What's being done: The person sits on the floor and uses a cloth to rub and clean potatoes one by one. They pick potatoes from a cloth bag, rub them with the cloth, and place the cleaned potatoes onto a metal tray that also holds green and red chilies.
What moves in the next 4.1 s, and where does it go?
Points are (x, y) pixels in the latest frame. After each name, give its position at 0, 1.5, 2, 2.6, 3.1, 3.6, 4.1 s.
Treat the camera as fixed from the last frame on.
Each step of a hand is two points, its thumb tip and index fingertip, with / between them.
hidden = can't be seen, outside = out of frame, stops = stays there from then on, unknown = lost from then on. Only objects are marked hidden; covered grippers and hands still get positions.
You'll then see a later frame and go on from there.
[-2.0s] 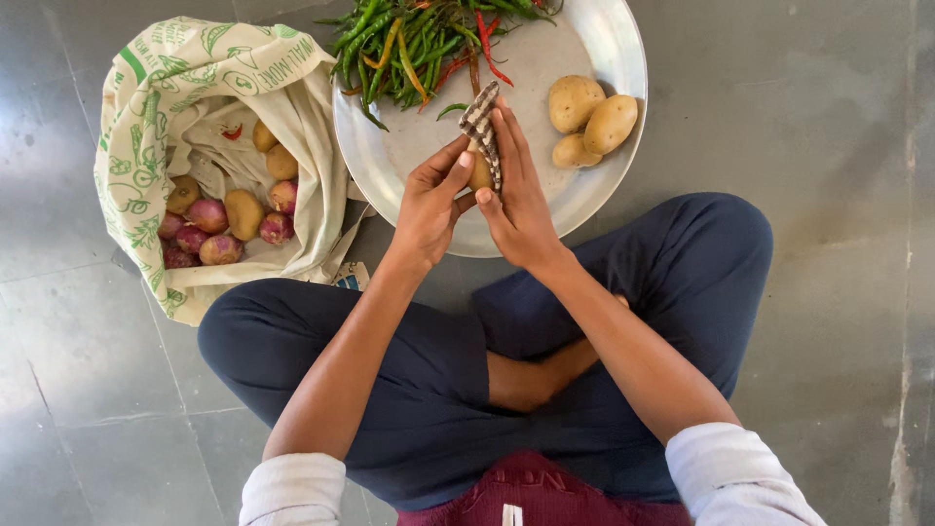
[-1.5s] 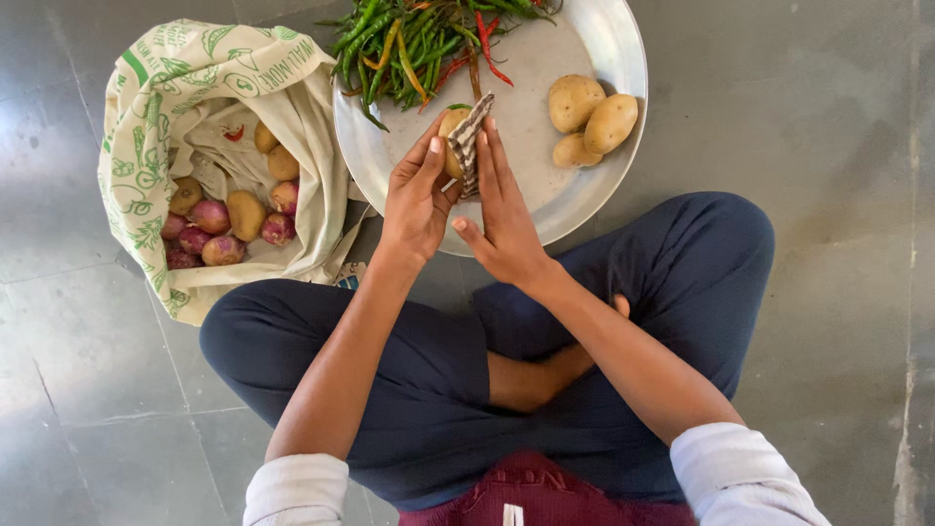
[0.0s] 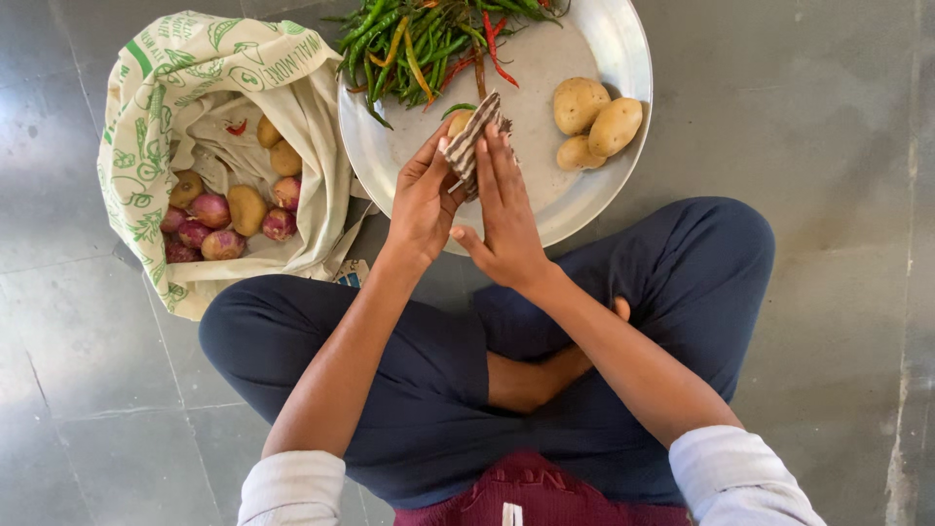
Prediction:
brown and white striped cloth: (472, 140) (481, 142) (482, 142) (499, 141) (481, 145) (483, 140) (495, 145)
left hand: (443, 139)/(461, 115) (436, 133)/(454, 109) (469, 158)/(476, 132) (457, 145)/(469, 115) (449, 138)/(460, 111) (470, 156)/(482, 133) (450, 145)/(461, 115)
right hand: (450, 227)/(483, 141) (447, 235)/(485, 148) (453, 224)/(481, 141) (476, 206)/(511, 126) (443, 242)/(479, 154) (465, 215)/(492, 132) (481, 206)/(509, 125)

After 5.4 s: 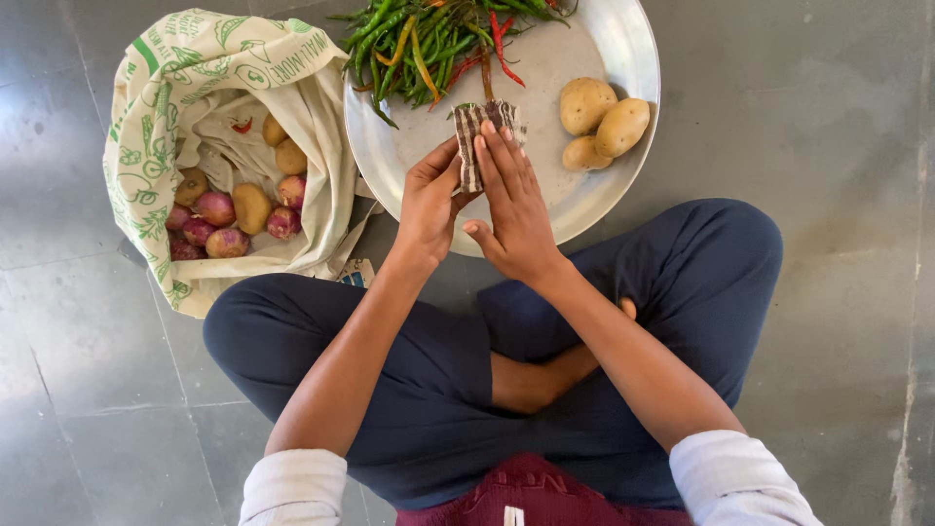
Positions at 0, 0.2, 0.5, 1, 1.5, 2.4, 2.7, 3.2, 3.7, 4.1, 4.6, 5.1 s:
oval yellow-brown potato: hidden hidden (471, 143) (464, 141) (467, 138) (464, 142) (473, 153) (489, 178) (497, 186) (500, 175) (500, 194) (493, 177)
brown and white striped cloth: (482, 142) (480, 138) (493, 142) (486, 150) (478, 147) (472, 146) (487, 157) (499, 168) (508, 166) (514, 169) (509, 169) (507, 174)
left hand: (462, 151)/(476, 132) (463, 150)/(476, 129) (446, 142)/(460, 119) (434, 137)/(454, 128) (464, 152)/(459, 114) (459, 153)/(459, 130) (472, 158)/(468, 134) (487, 180)/(488, 145) (497, 199)/(495, 140) (503, 188)/(494, 157) (501, 202)/(494, 161) (502, 179)/(495, 148)
right hand: (461, 223)/(482, 139) (473, 211)/(495, 128) (489, 203)/(506, 125) (483, 217)/(501, 135) (466, 229)/(490, 141) (474, 217)/(483, 137) (504, 173)/(488, 143) (506, 173)/(503, 125) (522, 160)/(512, 120) (524, 160)/(522, 118) (517, 163)/(503, 125) (518, 165)/(506, 127)

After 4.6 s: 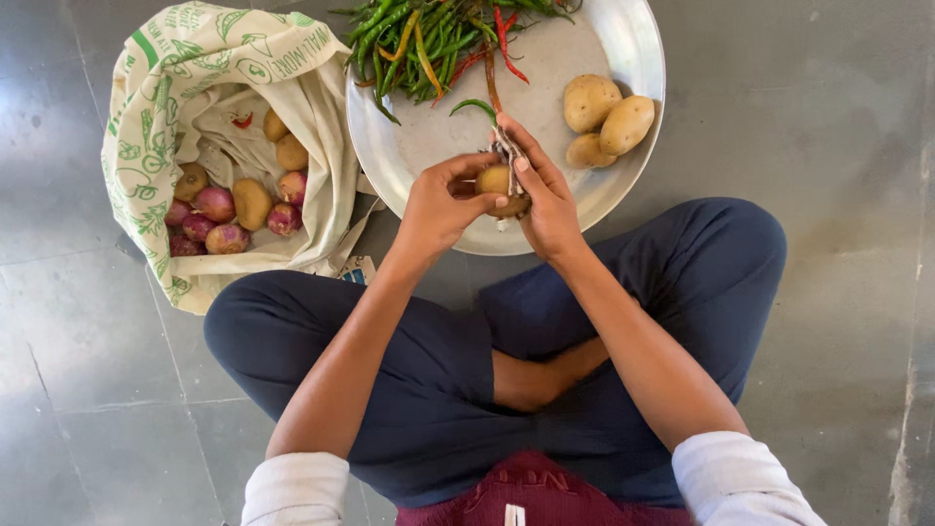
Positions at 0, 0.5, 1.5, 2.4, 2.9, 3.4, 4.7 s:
oval yellow-brown potato: (501, 190) (494, 173) (485, 175) (502, 160) (510, 174) (499, 155) hidden
brown and white striped cloth: (510, 165) (508, 170) (500, 172) (511, 166) (520, 159) (510, 169) (491, 182)
left hand: (502, 198)/(495, 157) (503, 175)/(496, 143) (495, 176)/(487, 142) (503, 170)/(498, 143) (513, 192)/(506, 146) (499, 170)/(499, 139) (496, 188)/(498, 170)
right hand: (519, 159)/(504, 120) (519, 161)/(507, 122) (511, 161)/(494, 123) (511, 169)/(515, 112) (540, 158)/(516, 110) (512, 185)/(526, 118) (497, 175)/(480, 135)

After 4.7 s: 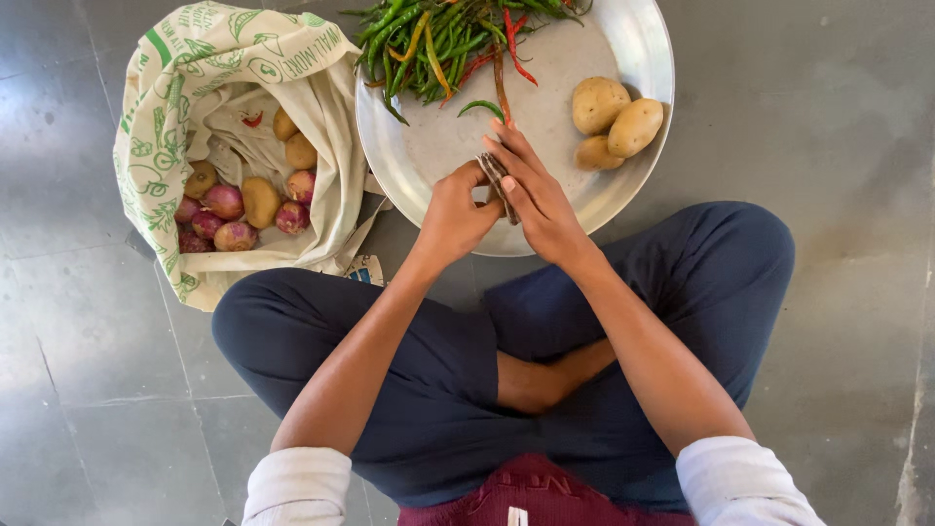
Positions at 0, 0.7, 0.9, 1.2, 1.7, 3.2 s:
oval yellow-brown potato: hidden (525, 173) (521, 161) (512, 139) (510, 156) (542, 217)
brown and white striped cloth: (498, 186) (536, 153) (532, 168) (520, 168) (528, 156) (553, 184)
left hand: (503, 192)/(505, 174) (530, 202)/(520, 141) (527, 188)/(513, 127) (517, 170)/(503, 108) (508, 184)/(515, 129) (560, 258)/(538, 208)
right hand: (504, 179)/(488, 140) (558, 139)/(515, 115) (548, 149)/(507, 130) (543, 154)/(509, 133) (534, 150)/(530, 107) (576, 174)/(546, 152)

